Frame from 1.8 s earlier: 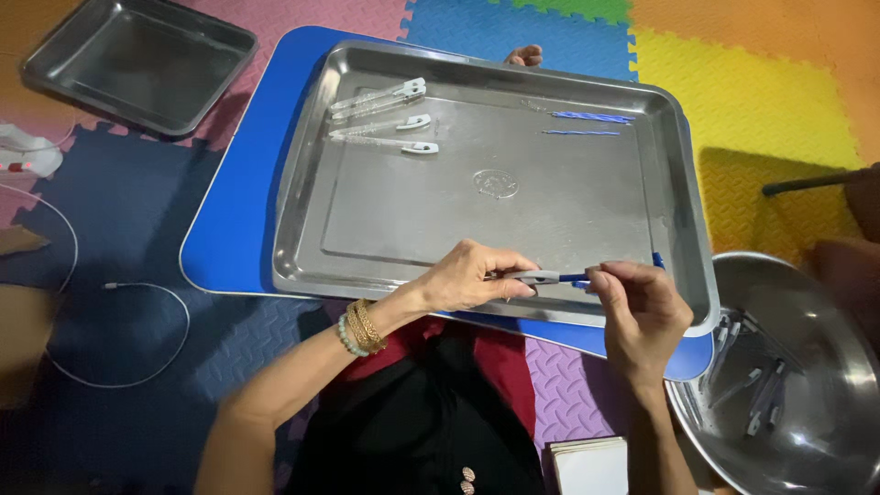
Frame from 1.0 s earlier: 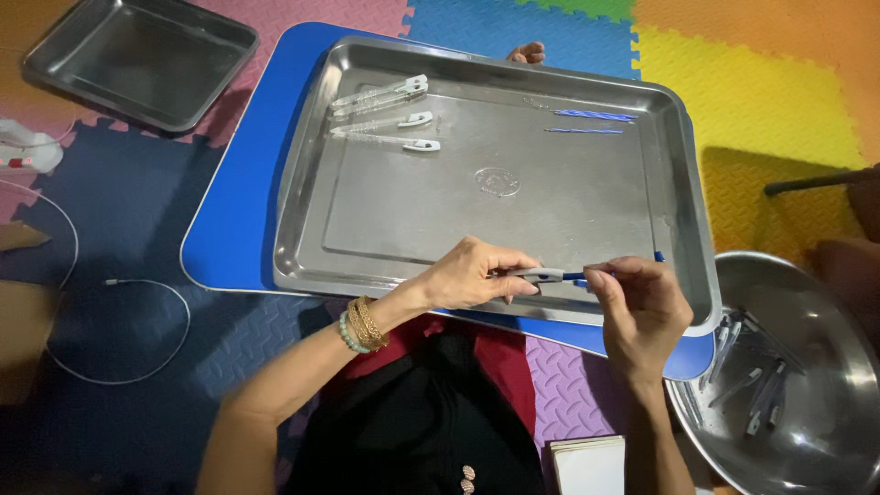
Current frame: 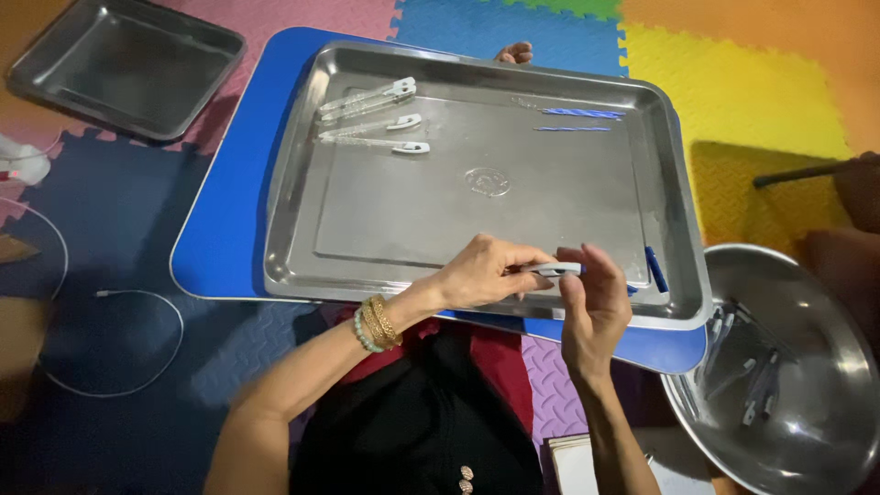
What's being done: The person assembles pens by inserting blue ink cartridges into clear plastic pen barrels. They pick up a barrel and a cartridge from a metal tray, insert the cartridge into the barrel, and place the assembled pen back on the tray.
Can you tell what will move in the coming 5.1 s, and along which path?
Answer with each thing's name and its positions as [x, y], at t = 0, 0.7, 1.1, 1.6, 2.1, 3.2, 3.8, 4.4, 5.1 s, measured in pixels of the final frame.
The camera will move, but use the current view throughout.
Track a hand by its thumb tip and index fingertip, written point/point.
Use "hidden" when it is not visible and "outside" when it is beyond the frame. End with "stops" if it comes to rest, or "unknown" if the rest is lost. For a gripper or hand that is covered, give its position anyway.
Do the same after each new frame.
clear pen barrel with white clip: [533, 269] [677, 279] hidden hidden hidden hidden hidden hidden hidden
clear pen barrel with white clip: [377, 143] [377, 143] [377, 143] [381, 149] [420, 233] [417, 240] stops
blue ink cartridge: [573, 129] [573, 129] [573, 129] [572, 133] [558, 185] [576, 208] [548, 237] [547, 255] [555, 263]
left hand: [548, 284]/[558, 272] [573, 264]/[585, 250] [480, 183]/[480, 166] [403, 160]/[403, 148] [439, 236]/[441, 229] [520, 192]/[530, 183] [504, 215]/[509, 212] [519, 241]/[521, 239] [484, 262]/[485, 251]
right hand: [565, 274]/[587, 245] [709, 279]/[675, 264] [795, 347]/[825, 351] [588, 153]/[595, 123] [578, 210]/[580, 190] [591, 230]/[589, 218] [581, 256]/[571, 240] [564, 267]/[551, 249] [575, 276]/[551, 261]

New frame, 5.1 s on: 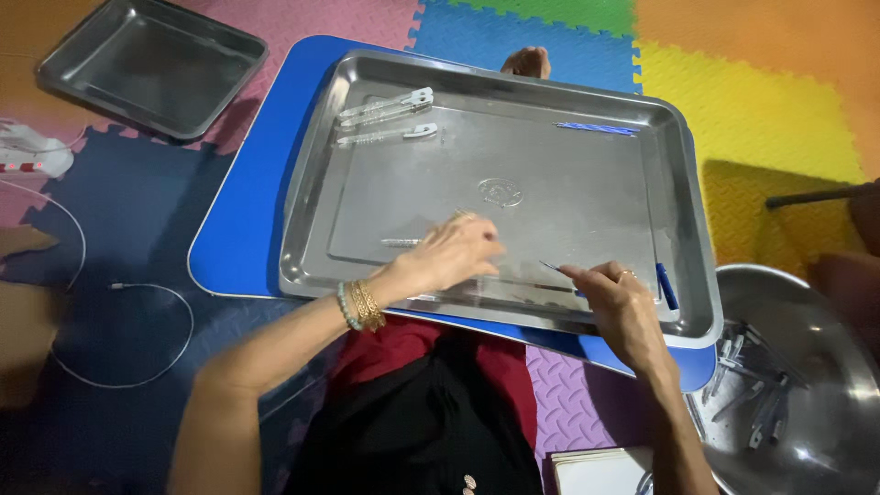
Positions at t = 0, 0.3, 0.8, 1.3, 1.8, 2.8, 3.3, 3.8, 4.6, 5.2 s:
clear pen barrel with white clip: [419, 243] [440, 245] [464, 252] [515, 246] [528, 249] [536, 275] [523, 275] [535, 277] stops
blue pen clicker: hidden hidden hidden hidden [624, 262] [600, 271] [585, 277] stops
blue ink cartridge: [568, 272] [528, 258] [523, 257] hidden hidden hidden hidden hidden hidden hidden
left hand: [495, 270]/[497, 259] [460, 252]/[465, 247] [479, 256]/[493, 245] [519, 248]/[537, 228] [533, 249]/[547, 231] [545, 284]/[568, 260] [541, 287]/[566, 263] [539, 291]/[559, 271] stops
right hand: [586, 287]/[562, 271] [548, 272]/[533, 262] [554, 263]/[538, 263] [620, 286]/[620, 267] [620, 278]/[618, 263] [572, 278]/[571, 271] [601, 276]/[612, 272] [596, 275]/[607, 271] [590, 275]/[587, 276] [587, 273]/[580, 271]

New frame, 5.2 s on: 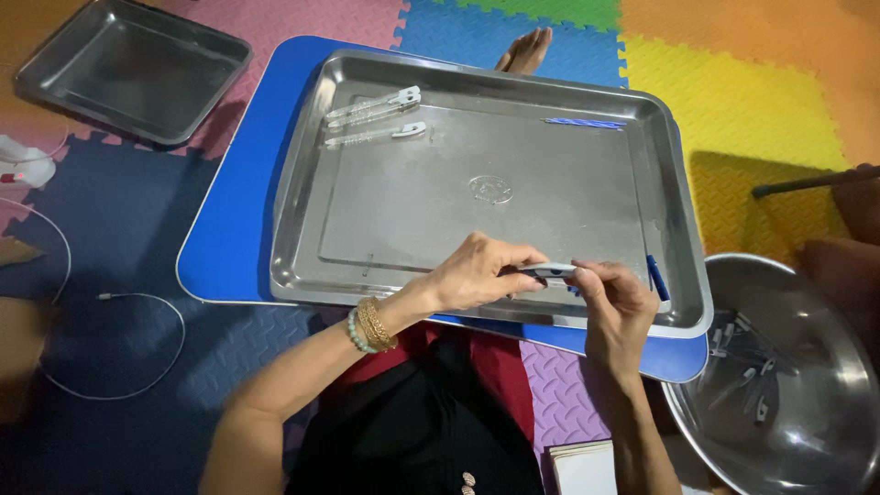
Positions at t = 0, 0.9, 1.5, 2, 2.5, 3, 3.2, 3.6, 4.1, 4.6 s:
clear pen barrel with white clip: [529, 271] [516, 270] [508, 267] [504, 269] [502, 273] [502, 274] [502, 275] [505, 276] [515, 272] [569, 275]
blue pen clicker: [577, 271] [582, 268] [598, 268] [580, 270] [574, 270] [570, 273] [569, 274] [568, 276] [564, 270] hidden
left hand: [538, 283]/[551, 269] [522, 288]/[534, 269] [503, 281]/[521, 267] [505, 284]/[525, 259] [508, 286]/[528, 260] [507, 289]/[530, 263] [507, 288]/[531, 267] [511, 289]/[533, 267] [521, 286]/[542, 262] [563, 290]/[582, 266]
right hand: [580, 267]/[574, 265] [597, 260]/[599, 260] [643, 264]/[643, 260] [618, 259]/[621, 260] [596, 261]/[605, 257] [590, 270]/[593, 265] [584, 268]/[590, 262] [582, 268]/[582, 259] [569, 274]/[570, 264] [595, 275]/[623, 252]

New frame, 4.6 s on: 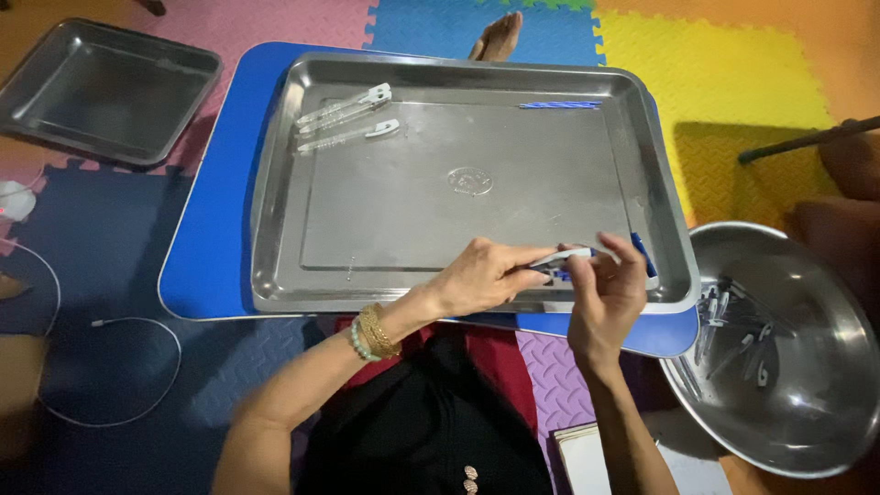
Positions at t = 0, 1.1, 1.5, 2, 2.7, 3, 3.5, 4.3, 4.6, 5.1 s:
clear pen barrel with white clip: [349, 138] [348, 137] [372, 156] [350, 191] [323, 232] stops
blue ink cartridge: hidden hidden hidden [553, 126] [535, 228] [443, 264] [437, 267] [437, 265] [451, 267] [452, 269]
left hand: [542, 276]/[560, 251] [367, 141]/[359, 142] [382, 155]/[380, 151] [383, 207]/[390, 201] [368, 271]/[383, 255] [397, 231]/[401, 220] [401, 236]/[404, 224] [430, 264]/[433, 245] [415, 232]/[417, 217] [422, 242]/[425, 224]
right hand: [572, 258]/[599, 233] [761, 321]/[792, 323] [614, 146]/[628, 119] [564, 132]/[566, 121] [545, 236]/[547, 229] [459, 286]/[453, 278] [456, 288]/[450, 281] [455, 285]/[450, 279] [472, 291]/[466, 284] [471, 292]/[467, 285]

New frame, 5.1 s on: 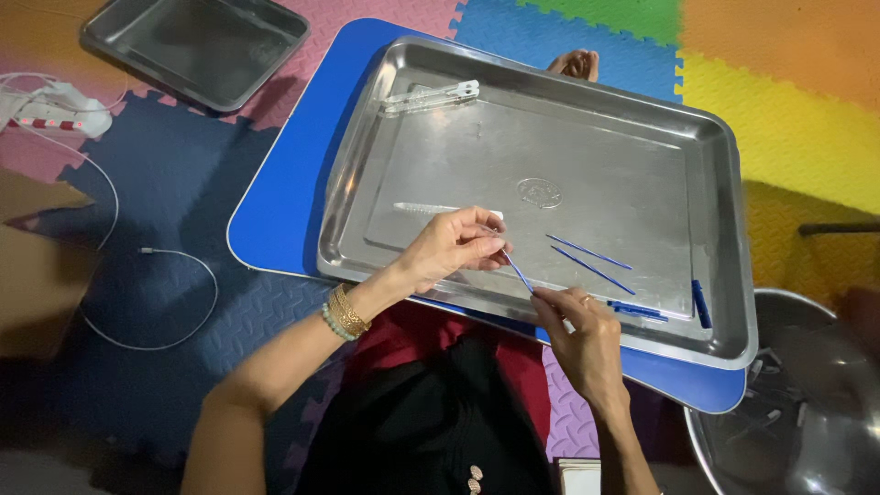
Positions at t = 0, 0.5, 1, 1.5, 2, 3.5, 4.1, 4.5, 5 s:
clear pen barrel with white clip: [445, 210] [445, 210] [445, 210] [461, 234] [480, 247] [630, 254] [638, 271] [643, 278] [623, 283]
blue pen clicker: hidden hidden hidden hidden hidden [610, 296] [616, 285] [602, 286] [591, 290]
blue ink cartridge: [523, 276] [532, 274] [575, 265] [550, 266] [552, 270] hidden hidden hidden hidden
left hand: [500, 243]/[504, 227] [521, 249]/[528, 216] [489, 156]/[491, 145] [473, 234]/[481, 224] [483, 251]/[496, 240] [550, 259]/[566, 243] [568, 283]/[587, 254] [569, 290]/[592, 265] [564, 303]/[587, 280]
right hand: [536, 303]/[534, 295] [533, 290]/[530, 285] [577, 289]/[576, 282] [565, 284]/[562, 276] [573, 289]/[567, 284] [619, 303]/[621, 293] [631, 292]/[622, 287] [620, 290]/[611, 282] [599, 289]/[596, 276]

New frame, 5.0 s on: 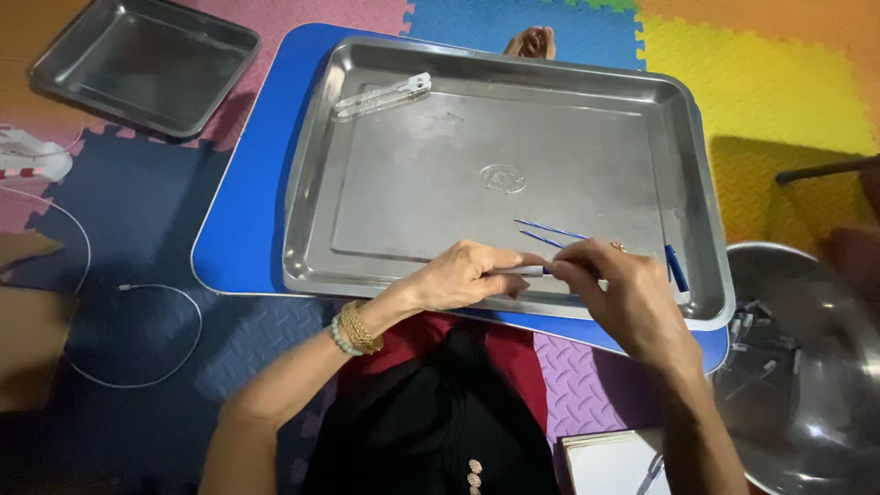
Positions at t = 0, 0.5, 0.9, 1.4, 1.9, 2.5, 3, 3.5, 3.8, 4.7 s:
clear pen barrel with white clip: [505, 272] [503, 265] [504, 264] [507, 264] [512, 261] [515, 265] [525, 258] stops
blue pen clicker: [553, 271] [573, 254] [569, 260] [563, 259] [566, 256] [564, 269] hidden hidden hidden hidden
left hand: [530, 287]/[550, 261] [504, 282]/[520, 259] [506, 279]/[519, 257] [508, 278]/[521, 259] [514, 277]/[524, 254] [514, 280]/[527, 259] [529, 274]/[540, 252] stops
right hand: [560, 269]/[556, 256] [587, 254]/[585, 235] [582, 256]/[581, 250] [572, 260]/[573, 250] [568, 261]/[569, 239] [573, 264]/[566, 265] [570, 265]/[574, 253] [584, 258]/[583, 260] [580, 258]/[574, 250] [571, 260]/[567, 246]

